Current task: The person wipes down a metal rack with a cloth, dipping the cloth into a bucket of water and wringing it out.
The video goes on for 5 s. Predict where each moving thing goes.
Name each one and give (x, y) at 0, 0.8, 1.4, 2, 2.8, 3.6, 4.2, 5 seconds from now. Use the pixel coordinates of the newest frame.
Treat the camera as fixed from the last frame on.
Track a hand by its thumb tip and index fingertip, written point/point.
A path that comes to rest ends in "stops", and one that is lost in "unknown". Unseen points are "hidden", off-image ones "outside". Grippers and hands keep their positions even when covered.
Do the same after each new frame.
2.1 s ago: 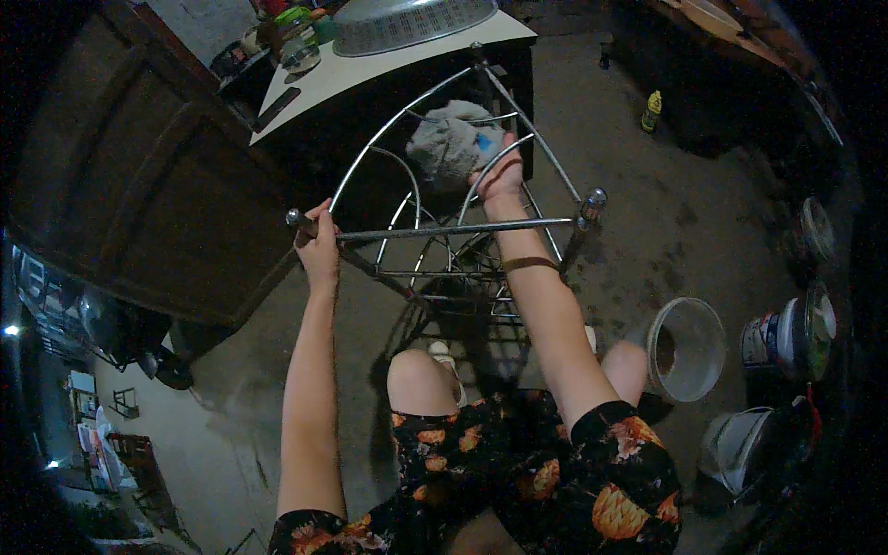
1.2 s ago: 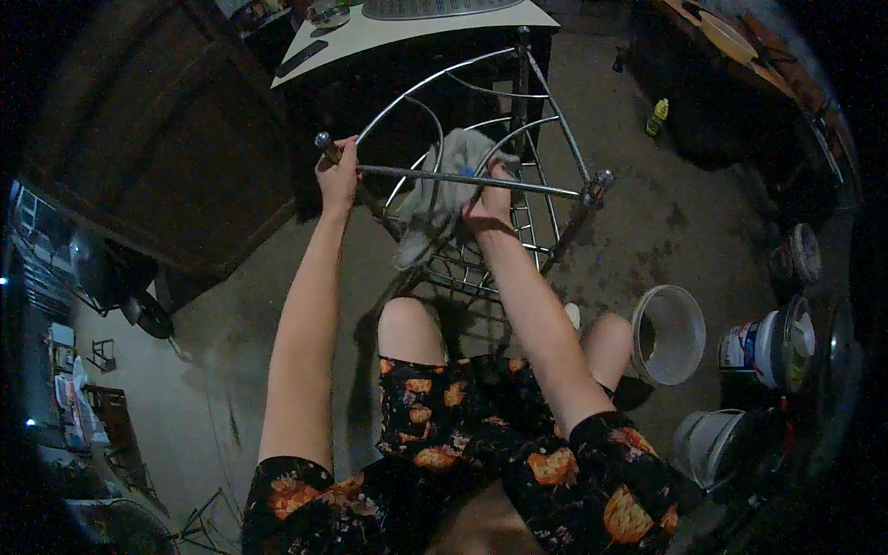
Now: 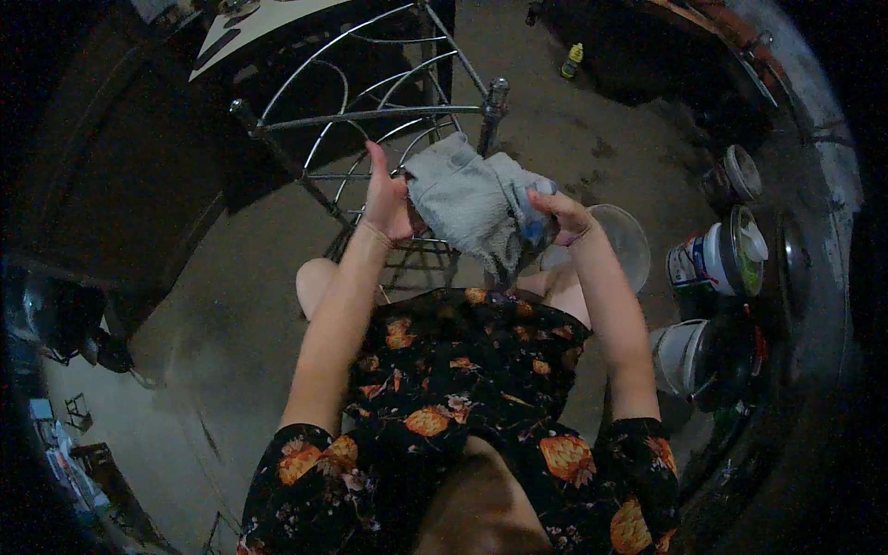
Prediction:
gray cleaning cloth: (475, 203) (527, 204) (454, 172) (439, 180) (486, 173) (576, 154) (613, 145) (573, 185)
left hand: (365, 142)/(456, 156) (504, 261)/(505, 214) (419, 117)/(424, 114) (343, 128)/(345, 132) (440, 132)/(449, 146) (535, 87)/(526, 87) (581, 39)/(572, 64) (513, 138)/(506, 135)
right hand: (528, 187)/(507, 190) (579, 159)/(558, 155) (526, 180)/(509, 193) (550, 165)/(548, 173) (607, 131)/(604, 155) (659, 142)/(658, 129) (708, 133)/(694, 136) (633, 167)/(650, 154)

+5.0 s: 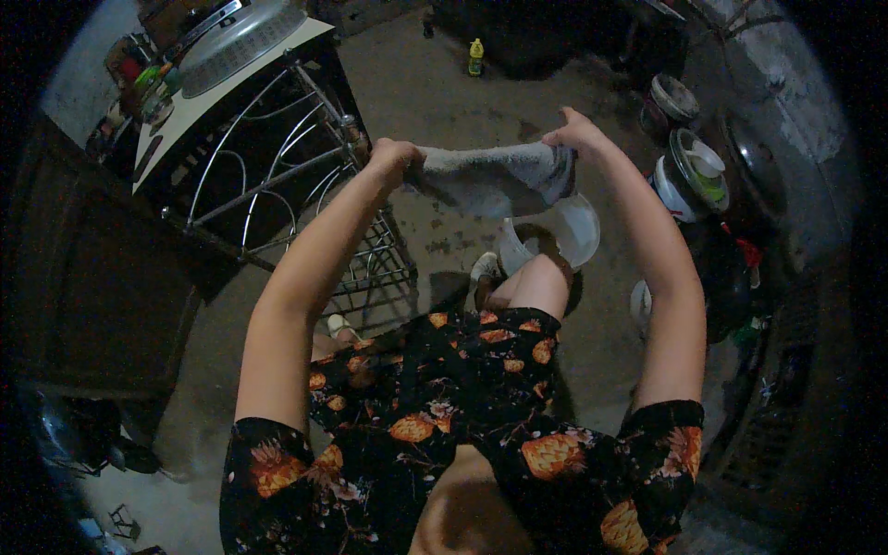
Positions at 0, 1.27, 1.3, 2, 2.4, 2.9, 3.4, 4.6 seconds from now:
chrome wire corner rack: (302, 201) (302, 201) (302, 201) (302, 201) (304, 197) (330, 176) (395, 163) (358, 172)
gray cleaning cloth: (491, 178) (442, 233) (437, 239) (446, 260) (471, 228) (452, 208) (391, 144) (352, 205)
left hand: (419, 156)/(414, 154) (341, 205)/(375, 221) (342, 210)/(383, 230) (409, 208)/(411, 205) (393, 122)/(374, 145) (357, 187)/(349, 204) (350, 164)/(350, 181) (319, 177)/(297, 188)
right hand: (544, 137)/(560, 118) (482, 197)/(452, 195) (477, 199)/(446, 198) (474, 234)/(440, 229) (509, 213)/(484, 201) (486, 209)/(466, 202) (413, 143)/(397, 141) (356, 236)/(350, 216)

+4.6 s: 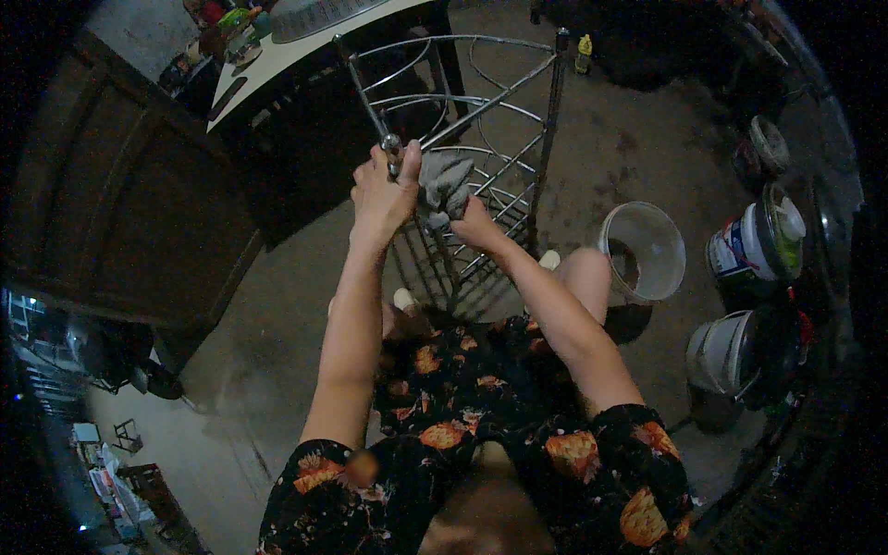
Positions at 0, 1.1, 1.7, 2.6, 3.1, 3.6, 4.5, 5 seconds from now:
chrome wire corner rack: (458, 153) (477, 143) (462, 148) (465, 139) (455, 127) (463, 123) (451, 128) (445, 120)
gray cleaning cloth: (444, 185) (531, 145) (518, 150) (421, 153) (451, 98) (409, 162) (472, 93) (388, 110)
left hand: (418, 152)/(389, 157) (410, 151)/(423, 169) (412, 148)/(415, 173) (408, 155)/(419, 174) (412, 165)/(415, 178) (418, 168)/(421, 185) (422, 176)/(417, 191) (421, 194)/(424, 206)
right hand: (443, 218)/(440, 195) (534, 173)/(529, 144) (534, 154)/(530, 132) (436, 176)/(422, 160) (461, 104)/(457, 93) (430, 167)/(414, 156) (491, 86)/(492, 86) (402, 117)/(392, 113)

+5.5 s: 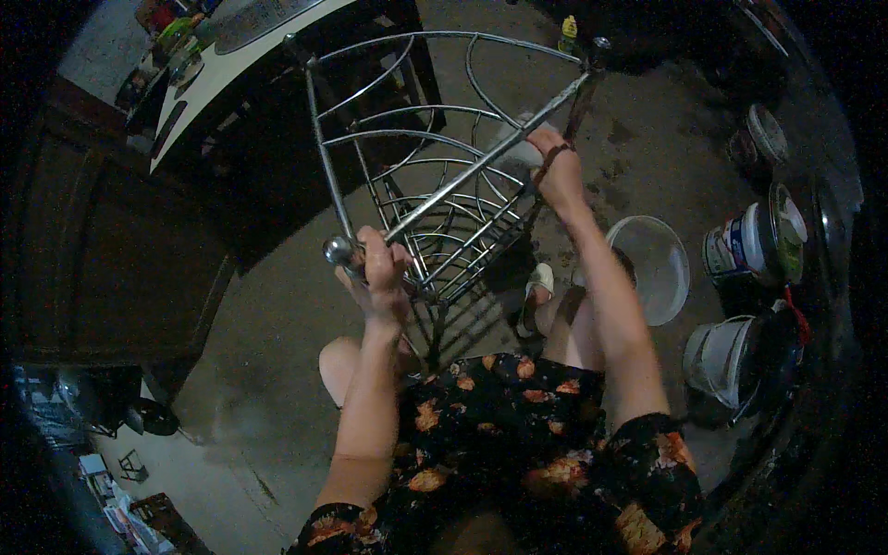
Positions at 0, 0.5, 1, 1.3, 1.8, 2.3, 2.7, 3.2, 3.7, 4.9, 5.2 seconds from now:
chrome wire corner rack: (438, 166) (460, 146) (454, 136) (451, 150) (450, 181) (450, 192) (464, 197) (457, 198) stops
gray cleaning cloth: (516, 146) (525, 135) (386, 135) (381, 176) (431, 267) (474, 245) (509, 277) (508, 308) (506, 311) (512, 326) (550, 286)
left hand: (373, 236)/(385, 249) (357, 252)/(372, 277) (388, 262)/(383, 282) (379, 259)/(390, 275) (347, 242)/(373, 258) (353, 231)/(368, 237) (361, 221)/(376, 230) (482, 314)/(460, 280) (400, 327)/(412, 326) (450, 332)/(448, 308) (412, 318)/(425, 311)
right hand: (541, 164)/(532, 139) (517, 165)/(514, 160) (388, 149)/(382, 152) (401, 186)/(400, 191) (458, 271)/(451, 270) (484, 259)/(483, 262) (540, 291)/(530, 271) (568, 301)/(519, 281) (588, 277)/(526, 270) (561, 320)/(529, 311) (573, 322)/(543, 280)

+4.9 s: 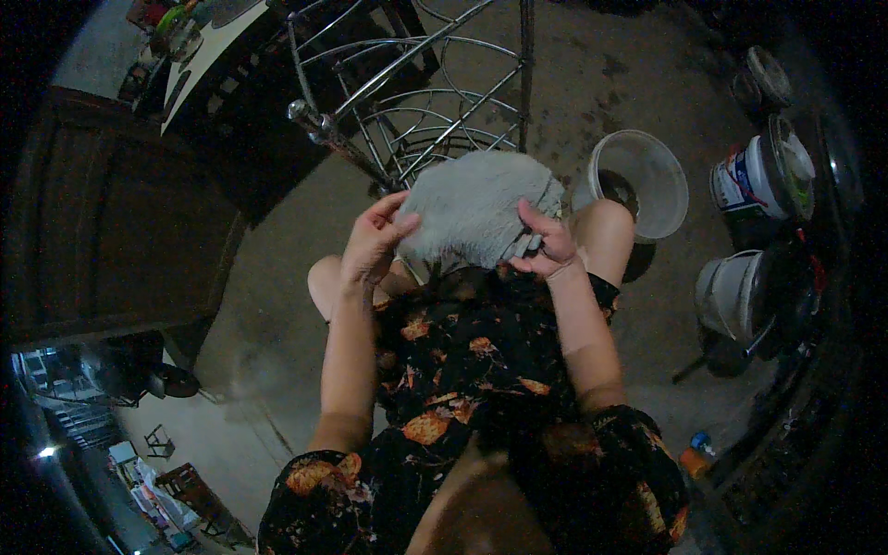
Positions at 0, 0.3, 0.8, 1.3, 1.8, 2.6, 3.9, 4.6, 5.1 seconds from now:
chrome wire corner rack: (416, 97) (416, 97) (416, 97) (409, 80) (373, 90) (402, 72) (426, 95) (426, 75) (434, 91)
gray cleaning cloth: (479, 210) (508, 165) (497, 187) (502, 87) (396, 153) hidden (451, 96) (426, 115) (516, 135)
left hand: (417, 216)/(418, 200) (389, 217)/(404, 214) (394, 193)/(363, 178) (388, 161)/(390, 164) (340, 153)/(343, 161) (389, 142)/(382, 141) (394, 139)/(392, 133) (385, 137)/(386, 130) (392, 128)/(392, 121)
right hand: (526, 201)/(495, 196) (533, 194)/(505, 165) (538, 190)/(513, 175) (501, 102)/(496, 95) (400, 177)/(401, 147) (424, 147)/(417, 140) (451, 118)/(456, 109) (424, 118)/(420, 106) (504, 154)/(505, 150)

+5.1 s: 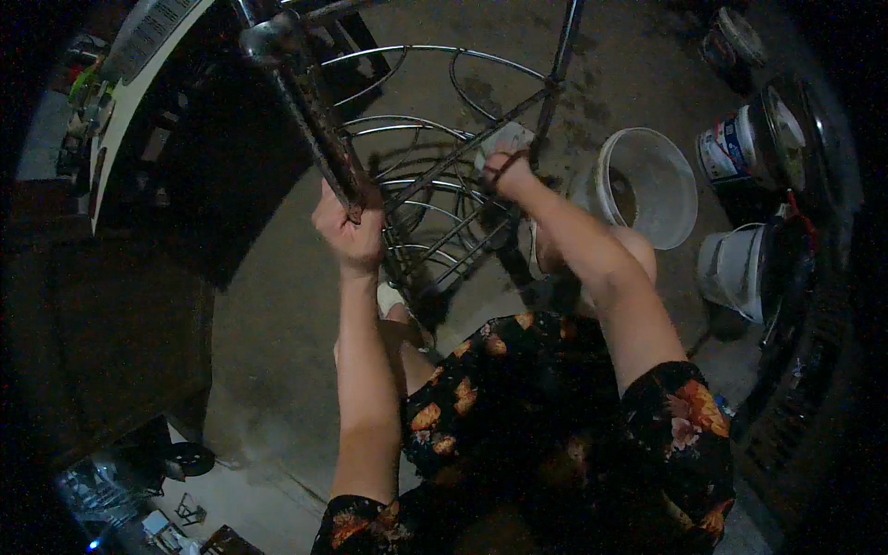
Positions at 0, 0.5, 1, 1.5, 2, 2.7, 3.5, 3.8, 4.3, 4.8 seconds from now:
chrome wire corner rack: (430, 139) (419, 147) (417, 152) (438, 146) (436, 143) (412, 140) (378, 127) (337, 137) (331, 133) (326, 128)
gray cleaning cloth: (505, 146) (450, 128) (416, 199) (505, 217) (519, 225) (469, 202) (466, 114) (413, 126) (410, 135) (368, 152)
left hand: (371, 192)/(368, 181) (372, 210)/(368, 184) (373, 200)/(371, 185) (365, 192)/(371, 186) (367, 184)/(368, 185) (363, 204)/(361, 212) (299, 204)/(299, 209) (277, 212)/(276, 223) (272, 215)/(269, 227) (288, 217)/(287, 235)
right hand: (495, 171)/(494, 165) (424, 141)/(423, 133) (449, 203)/(440, 186) (555, 251)/(528, 209) (533, 237)/(523, 224) (477, 213)/(465, 207) (457, 132)/(454, 130) (409, 138)/(402, 141) (402, 147)/(400, 145) (378, 164)/(372, 168)

